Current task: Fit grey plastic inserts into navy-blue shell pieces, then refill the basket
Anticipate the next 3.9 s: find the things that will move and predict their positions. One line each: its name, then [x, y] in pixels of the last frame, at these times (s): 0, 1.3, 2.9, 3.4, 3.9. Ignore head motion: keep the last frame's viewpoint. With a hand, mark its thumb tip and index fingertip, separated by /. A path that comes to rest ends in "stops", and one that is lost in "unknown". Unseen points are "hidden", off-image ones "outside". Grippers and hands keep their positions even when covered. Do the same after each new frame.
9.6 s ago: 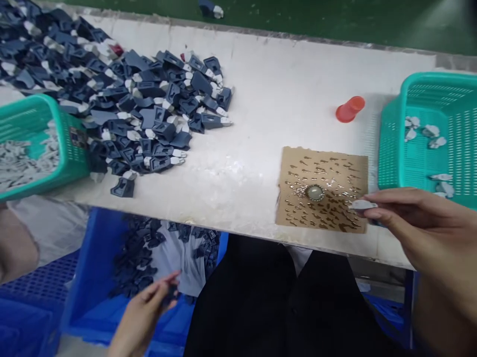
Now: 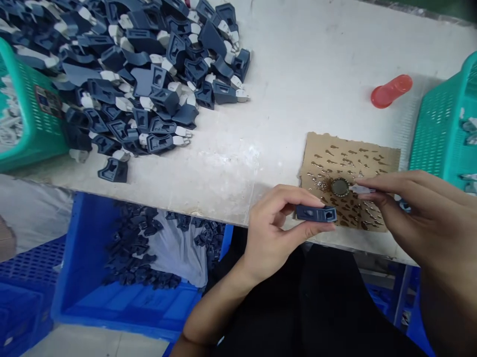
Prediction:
grey plastic insert: [361, 188] [351, 220] outside stops
navy-blue shell piece: [316, 213] [321, 228] outside stops
grey plastic insert: hidden hidden hidden outside [455, 184]
left hand: [338, 234]/[327, 206] [335, 242]/[331, 223] unknown
right hand: [371, 190]/[360, 186] [344, 222]/[350, 240] [469, 109]/[472, 98] outside [432, 199]/[444, 178]

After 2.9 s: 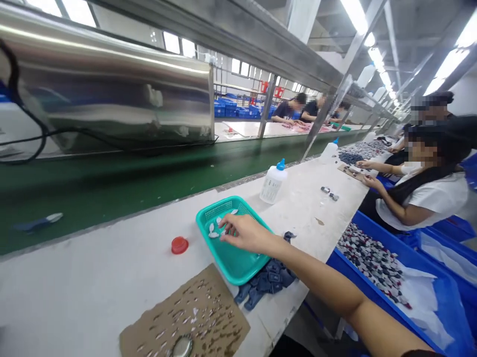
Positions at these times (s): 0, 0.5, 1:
grey plastic insert: hidden [207, 295] [192, 339]
right hand: [219, 240]/[219, 232] [205, 307]/[199, 286] outside/[189, 337]

